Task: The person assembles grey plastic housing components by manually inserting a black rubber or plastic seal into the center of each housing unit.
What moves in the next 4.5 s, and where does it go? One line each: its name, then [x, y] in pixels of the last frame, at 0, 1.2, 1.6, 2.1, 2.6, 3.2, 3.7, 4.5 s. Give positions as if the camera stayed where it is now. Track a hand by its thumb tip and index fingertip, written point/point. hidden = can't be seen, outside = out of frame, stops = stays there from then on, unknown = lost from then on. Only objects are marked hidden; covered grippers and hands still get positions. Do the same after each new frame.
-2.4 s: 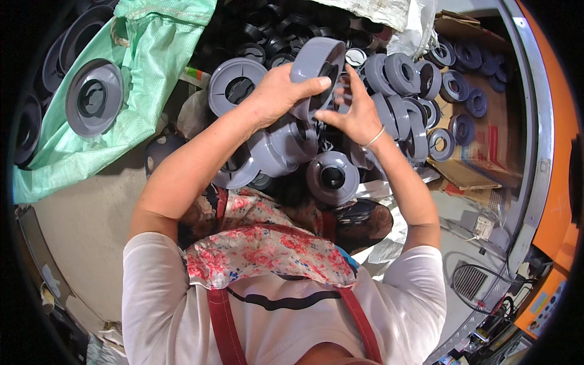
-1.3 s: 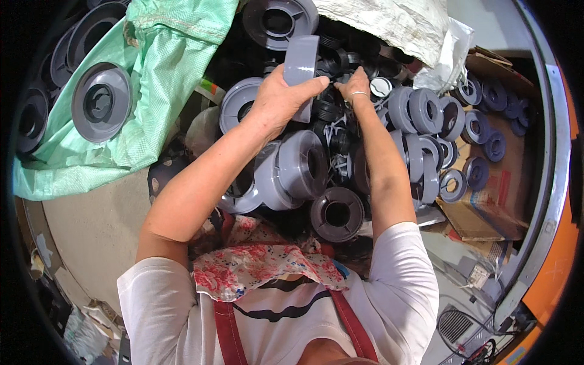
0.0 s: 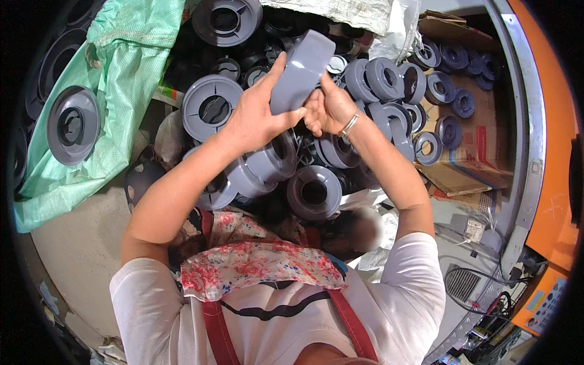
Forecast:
grey plastic housing: [301, 71] hidden [228, 62] stops
grey plastic housing: hidden [246, 59] [297, 89] [286, 65] [289, 146] stops
grey plastic housing: hidden hidden hidden hidden [329, 60] [246, 58] [299, 102] [236, 54]
black round seal: hidden [304, 47] [309, 87] hidden hidden hidden hidden hidden
black round seal: hidden hidden hidden hidden hidden [303, 44] [314, 98] [237, 49]
left hand: [297, 108]/[284, 59] [262, 53]/[245, 58] [290, 74]/[294, 77] [299, 103]/[287, 70] [291, 89]/[274, 75] [262, 54]/[261, 54] [294, 81]/[303, 85] [269, 86]/[257, 51]
right hand: [326, 64]/[301, 99] [301, 63]/[314, 48] [303, 107]/[312, 61] [328, 84]/[340, 86] [355, 51]/[343, 55] [295, 63]/[309, 48] [322, 121]/[317, 73] [354, 112]/[377, 106]

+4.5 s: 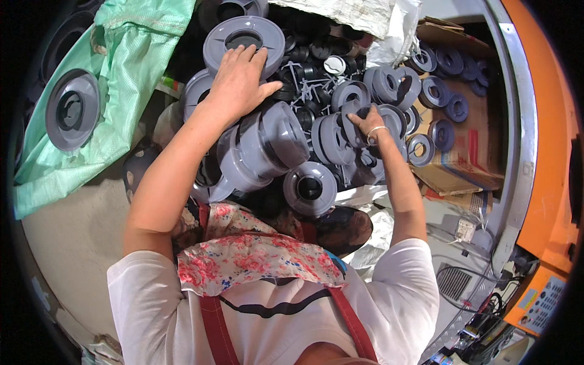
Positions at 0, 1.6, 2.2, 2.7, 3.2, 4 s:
grey plastic housing: [244, 47] [208, 63] stops
grey plastic housing: [358, 123] [309, 107] [281, 106] [255, 136] stops
grey plastic housing: hidden hidden [350, 98] [270, 51] [262, 52] [301, 68]
black round seal: hidden [321, 113] [275, 107] [243, 121] stops
black round seal: hidden hidden hidden [318, 48] [313, 48] [314, 71]
left hand: [272, 81]/[263, 46] [306, 91]/[315, 92] [291, 126]/[278, 86] [276, 46]/[279, 49] [277, 45]/[270, 51] [305, 74]/[305, 63]
right hand: [350, 112]/[373, 107] [332, 132]/[314, 92] [350, 95]/[369, 95] [317, 56]/[318, 49] [313, 62]/[318, 61] [323, 65]/[321, 89]

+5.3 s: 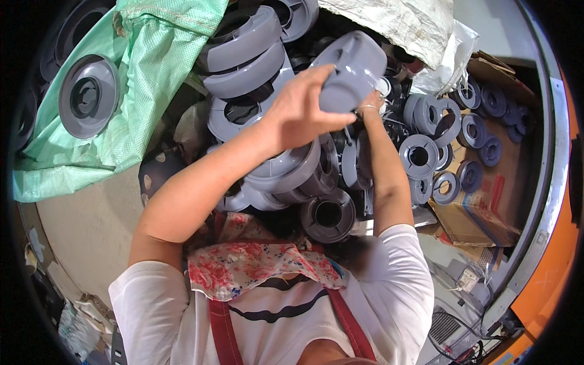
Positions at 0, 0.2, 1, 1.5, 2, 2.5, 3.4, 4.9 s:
grey plastic housing: [351, 71] [327, 57] [350, 141] [348, 137] [346, 140] [314, 48] [310, 68] [310, 68]
grey plastic housing: hidden hidden hidden hidden hidden [373, 151] [349, 64] [355, 114]
black round seal: hidden [367, 71] [361, 144] [356, 139] [355, 141] [317, 34] hidden [309, 79]
left hand: [343, 115]/[332, 70] [348, 92]/[329, 65] [354, 123]/[360, 119] [350, 116]/[360, 116] [348, 115]/[357, 113] [318, 86]/[339, 41] [355, 114]/[333, 58] [360, 114]/[364, 106]
right hand: [355, 92]/[361, 89] [365, 90]/[371, 89] [372, 157]/[358, 124] [362, 149]/[352, 122] [349, 152]/[351, 116] [367, 129]/[389, 123] [369, 111]/[367, 105] [370, 131]/[370, 133]

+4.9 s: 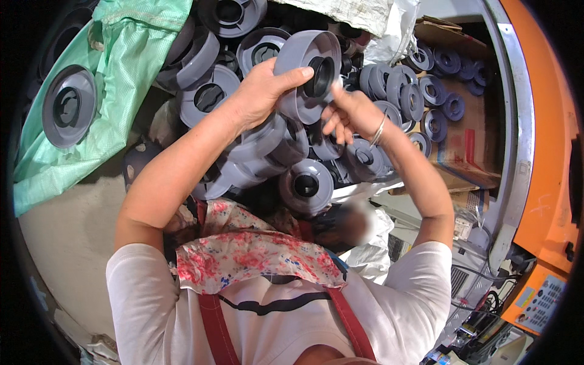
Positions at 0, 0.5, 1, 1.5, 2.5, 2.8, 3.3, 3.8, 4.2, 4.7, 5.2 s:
grey plastic housing: [308, 75] [257, 50] [261, 82] stops
grey plastic housing: [328, 143] [326, 136] [315, 85] [300, 68] [271, 40] [270, 50] stops
grey plastic housing: [306, 185] [306, 185] [306, 185] [306, 185] [306, 185] [345, 156] [300, 74] [293, 62] [310, 76] [308, 94] [239, 23]
black round seal: [318, 77] [258, 46] [257, 53] [257, 53] hidden hidden hidden hidden hidden hidden hidden
black round seal: hidden hidden hidden [325, 74] [270, 29] [269, 44] stops
black round seal: hidden hidden hidden hidden hidden hidden hidden [341, 107] [323, 78] [320, 98] [236, 16]
left hand: [313, 73]/[316, 71] [285, 87]/[286, 45] [299, 73]/[303, 74] [305, 67]/[303, 62] [290, 79]/[290, 34] [323, 125]/[318, 80] [293, 75]/[278, 50] [294, 102]/[301, 61] [308, 65]/[309, 74] [302, 60]/[312, 73] [274, 53]/[268, 14]
right hand: [326, 94]/[328, 98] [322, 127]/[343, 114] [345, 73]/[332, 77] [329, 93]/[334, 90] [315, 170]/[332, 151] [352, 156]/[359, 136] [317, 161]/[318, 133] [336, 122]/[351, 96] [316, 99]/[333, 54] [327, 117]/[320, 74] [367, 86]/[381, 81]

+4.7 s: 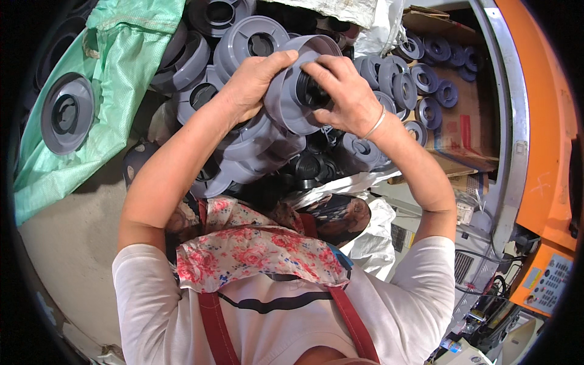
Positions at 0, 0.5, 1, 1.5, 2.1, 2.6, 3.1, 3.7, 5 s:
grey plastic housing: [301, 85] [230, 23] [217, 31] stops
grey plastic housing: hidden hidden hidden [356, 114] [341, 176] [331, 167] [322, 167] [311, 118] [265, 73]
grey plastic housing: hidden hidden hidden [337, 145] [340, 202] [339, 196] [320, 186] [301, 196] [301, 196]
grey plastic housing: hidden hidden hidden [319, 162] [338, 225] [341, 215] [320, 192] [282, 194] [282, 194]
black round seal: [313, 89] [227, 16] [214, 23] [214, 23] [214, 23] [214, 23] [214, 23] [214, 23] hidden
black round seal: hidden hidden hidden hidden [336, 80] [347, 85] [357, 122] [321, 125] [265, 67]
left hand: [293, 53]/[304, 65] [266, 49]/[258, 12] [274, 77]/[284, 58] [307, 139]/[328, 110] [313, 193]/[328, 162] [318, 212]/[326, 178] [316, 186]/[315, 155] [300, 107]/[316, 107] [275, 117]/[276, 66]
right hand: [321, 107]/[311, 65] [359, 77]/[373, 71] [356, 81]/[374, 75] [348, 168]/[353, 133] [330, 85]/[341, 80] [341, 90]/[350, 90] [355, 133]/[364, 125] [318, 145]/[333, 112] [336, 151]/[336, 132]

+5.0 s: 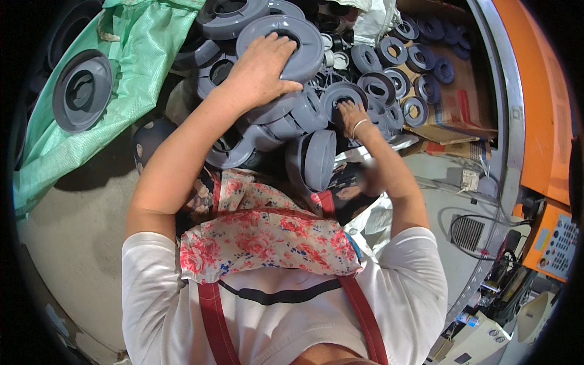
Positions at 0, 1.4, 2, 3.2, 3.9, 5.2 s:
grey plastic housing: [279, 48] [232, 13] stops
grey plastic housing: [344, 102] [328, 47] [329, 71] [313, 56] hidden hidden
grey plastic housing: [320, 160] [320, 160] [320, 160] [294, 118] [313, 131] [266, 179]
black round seal: [282, 40] [230, 5] [230, 5] hidden hidden hidden
black round seal: hidden [344, 51] [340, 75] [319, 53] hidden hidden
left hand: [293, 83]/[292, 39] [326, 31]/[334, 37] [329, 54]/[336, 59] [293, 117]/[291, 111] [320, 138]/[317, 128] [293, 147]/[290, 144]
right hand: [344, 125]/[342, 107] [355, 45]/[357, 35] [349, 92]/[339, 56] [327, 113]/[334, 112] [322, 161]/[337, 114] [331, 109]/[332, 106]

